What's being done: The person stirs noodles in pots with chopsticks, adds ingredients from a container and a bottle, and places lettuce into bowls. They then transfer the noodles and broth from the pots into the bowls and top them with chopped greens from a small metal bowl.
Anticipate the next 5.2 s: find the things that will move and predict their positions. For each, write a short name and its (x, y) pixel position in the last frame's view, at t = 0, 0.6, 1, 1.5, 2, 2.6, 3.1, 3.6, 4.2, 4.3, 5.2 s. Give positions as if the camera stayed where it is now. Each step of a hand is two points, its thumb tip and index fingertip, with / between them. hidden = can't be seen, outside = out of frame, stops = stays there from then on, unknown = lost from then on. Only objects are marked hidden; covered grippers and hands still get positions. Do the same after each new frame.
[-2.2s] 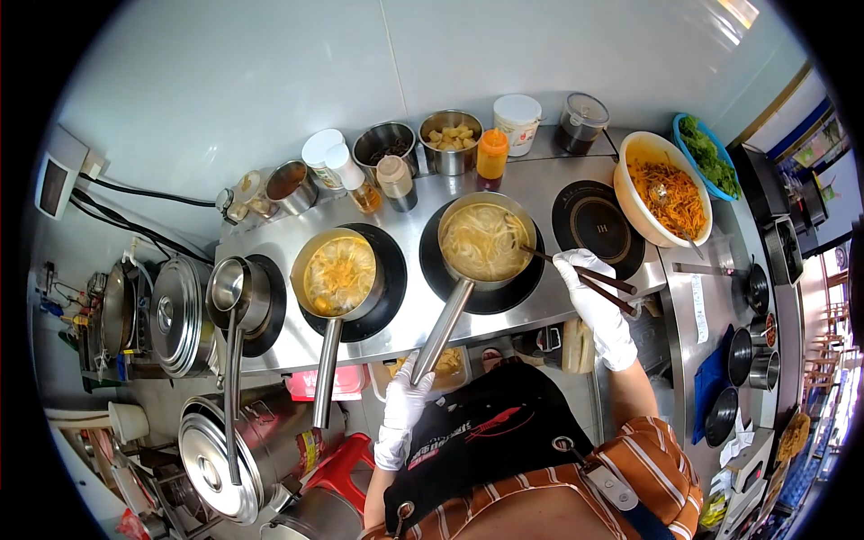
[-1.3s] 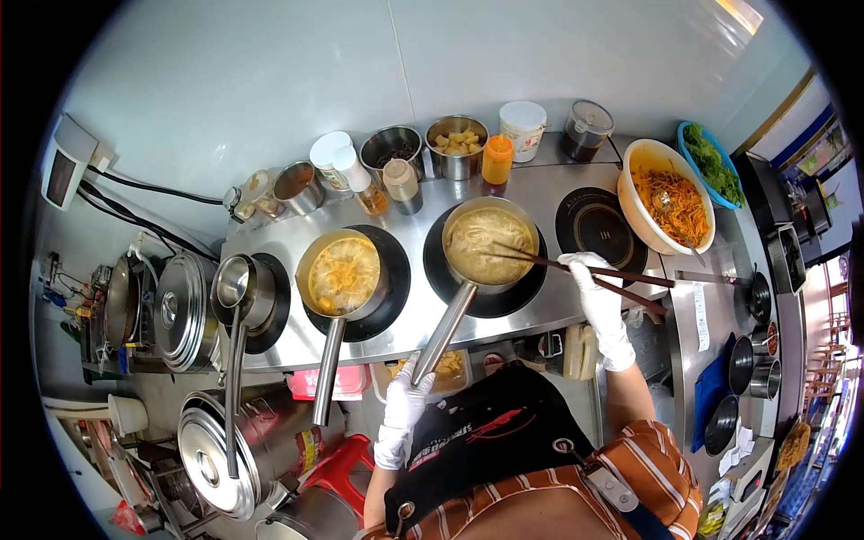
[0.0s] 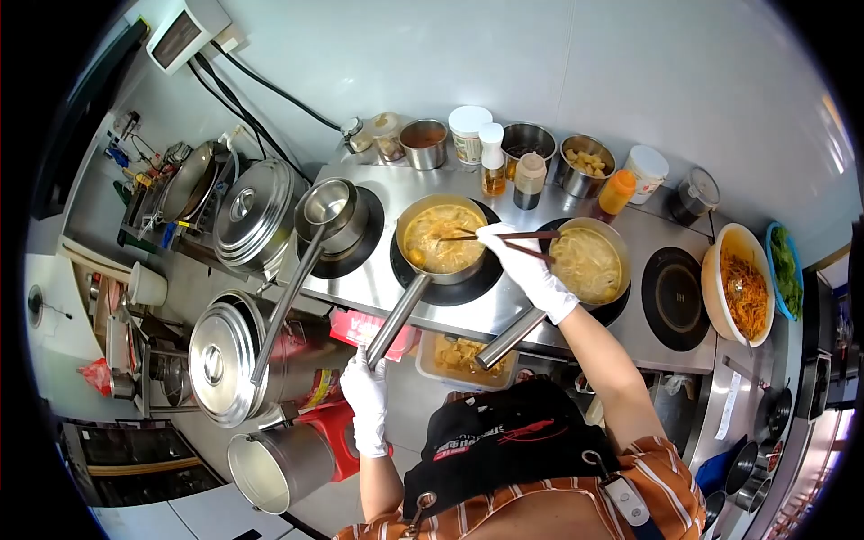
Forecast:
pair of long dark chopsticks: (499, 239) (473, 267) (478, 267) (552, 283) (357, 298) (317, 337) (330, 336) (347, 339) (417, 305) (422, 302) (365, 322)
dark sauce squeeze bottle with beige cap: (529, 181) (529, 181) (529, 181) (529, 181) (529, 181) (524, 184) (519, 216) (525, 220) (669, 281) (672, 283) (555, 180)
left hand: (381, 363)/(362, 346) (419, 332)/(406, 315) (426, 340)/(413, 325) (455, 323)/(454, 317) (316, 278)/(329, 280) (329, 340)/(347, 346) (336, 336)/(354, 343) (355, 339)/(370, 345) (424, 307)/(443, 321) (430, 304)/(447, 320) (376, 323)/(396, 330)
right hand: (486, 241)/(482, 235) (462, 270)/(456, 266) (468, 266)/(463, 263) (578, 278)/(565, 276) (482, 296)/(476, 288) (508, 190)/(535, 171) (506, 213)/(503, 205) (528, 243)/(523, 208) (662, 273)/(659, 265) (666, 279)/(663, 265) (543, 182)/(562, 162)

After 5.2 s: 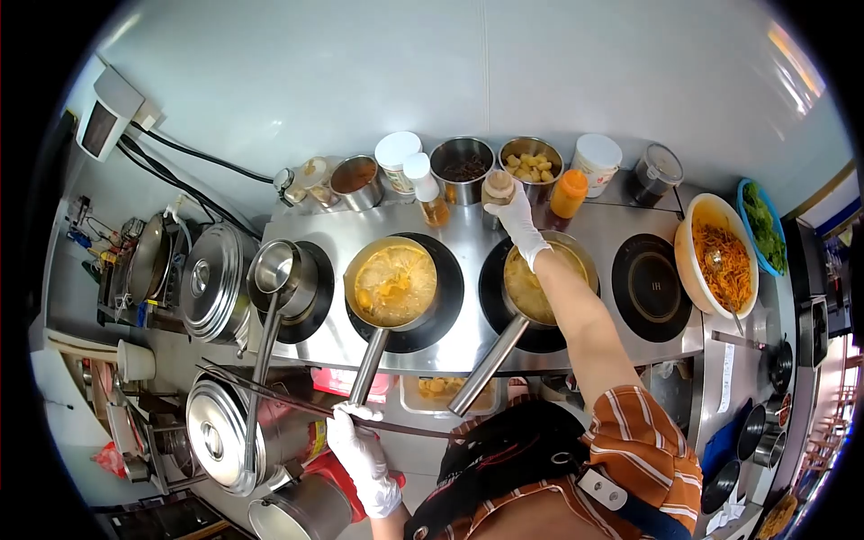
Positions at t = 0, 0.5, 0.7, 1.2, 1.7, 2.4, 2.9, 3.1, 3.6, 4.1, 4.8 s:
pair of long dark chopsticks: (324, 410) (456, 377) (534, 366) (618, 326) (642, 339) (583, 349) (436, 307) (447, 317) (437, 316) (460, 320) (616, 349)
left hand: (334, 410)/(355, 410) (413, 355)/(432, 348) (500, 350)/(519, 336) (461, 387)/(448, 369) (465, 393)/(451, 377) (381, 390)/(361, 378) (362, 408)/(343, 398) (361, 409)/(344, 397) (361, 410)/(344, 398) (363, 410)/(344, 397) (388, 408)/(373, 393)
right hand: (484, 205)/(501, 177) (488, 427)/(494, 334) (558, 395)/(556, 379) (618, 331)/(618, 324) (654, 343)/(651, 336) (590, 357)/(588, 346) (433, 314)/(429, 305) (445, 322)/(442, 314) (438, 326)/(434, 317) (462, 327)/(460, 317) (610, 344)/(610, 339)

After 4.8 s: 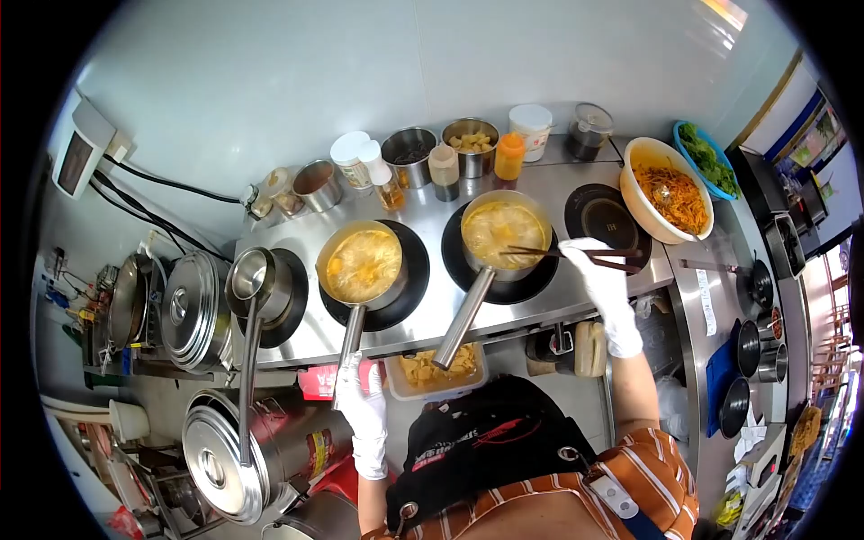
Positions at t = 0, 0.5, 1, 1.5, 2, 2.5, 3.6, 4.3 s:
pair of long dark chopsticks: (574, 255) (578, 244) (589, 259) (599, 261) (629, 258) (642, 262) (611, 246) (639, 246)
left hand: (374, 369)/(357, 355) (447, 367)/(424, 349) (454, 363)/(436, 343) (452, 363)/(434, 345) (452, 364)/(435, 345) (452, 363)/(434, 345) (451, 363)/(434, 344) (443, 361)/(430, 349)
right hand: (567, 251)/(566, 249) (576, 251)/(575, 244) (588, 263)/(588, 260) (599, 262)/(598, 260) (638, 258)/(633, 251) (663, 268)/(659, 264) (600, 240)/(605, 245) (663, 238)/(655, 238)

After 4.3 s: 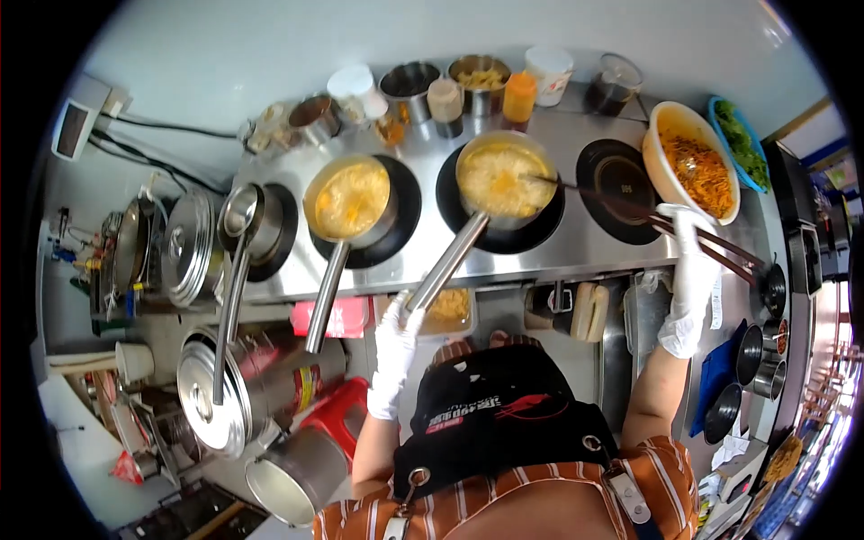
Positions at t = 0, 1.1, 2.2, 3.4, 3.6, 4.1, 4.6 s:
pair of long dark chopsticks: (648, 216) (596, 250) (590, 247) (584, 248) (581, 246) (584, 244) (585, 240)
left hand: (417, 309)/(406, 295) (456, 316)/(464, 307) (439, 312)/(434, 303) (338, 209)/(324, 196) (319, 249)/(309, 240) (432, 317)/(443, 310) (447, 330)/(452, 320)
right hand: (678, 213)/(669, 210) (657, 311)/(647, 303) (652, 300)/(641, 288) (644, 268)/(628, 263) (642, 267)/(627, 263) (646, 284)/(634, 273) (650, 298)/(640, 281)

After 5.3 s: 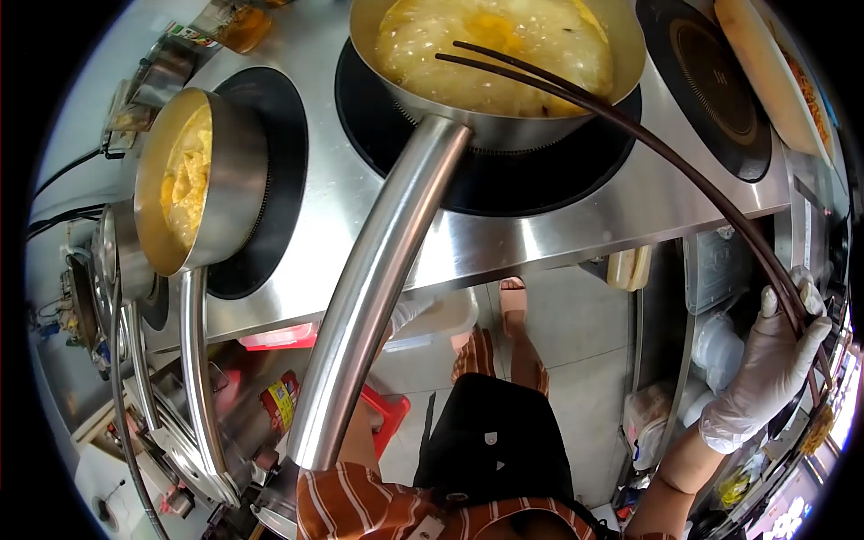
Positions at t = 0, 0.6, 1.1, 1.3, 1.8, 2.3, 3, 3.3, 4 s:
pair of long dark chopsticks: (689, 169) (730, 206) hidden hidden hidden hidden hidden hidden (115, 395)
handful of fried tofu pieces: hidden (331, 390) outside (509, 37) (493, 24) stops
left hand: (427, 280)/(422, 272) (328, 397)/(320, 384) unknown
right hand: (821, 333)/(809, 298) (832, 285)/(804, 257) unknown

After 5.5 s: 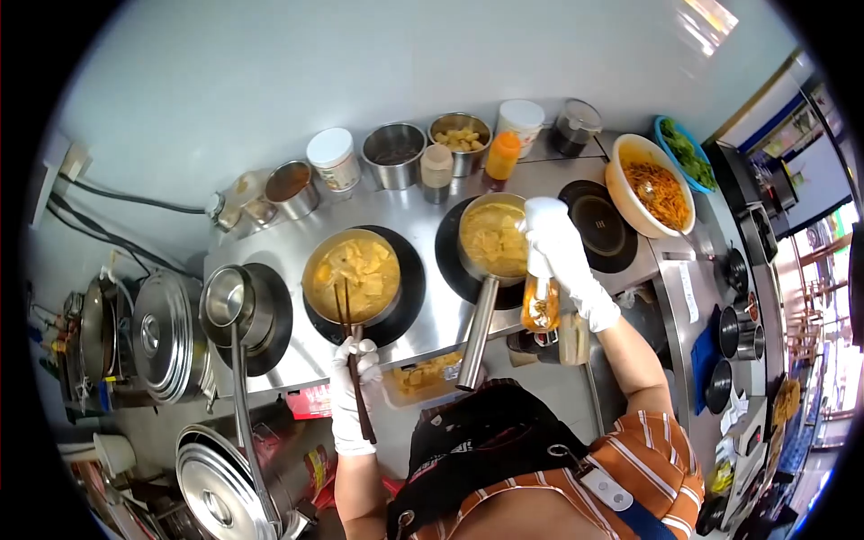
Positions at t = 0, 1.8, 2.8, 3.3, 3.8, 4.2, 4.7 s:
pair of long dark chopsticks: (352, 358) (391, 306) (389, 279) (396, 298) (413, 308) (377, 301) (433, 302)
oil spray bottle with white top: (541, 267) (377, 186) stops
left hand: (349, 341)/(353, 346) (395, 292)/(412, 283) (324, 416)/(312, 409) (320, 415)/(309, 409) (314, 424)/(305, 418) (395, 448)/(392, 437) (396, 393)/(399, 394)
right hand: (531, 240)/(530, 218) (421, 349)/(391, 318) (411, 293)/(397, 275) (420, 309)/(409, 299) (432, 314)/(418, 304) (404, 312)/(391, 301) (450, 307)/(438, 296)

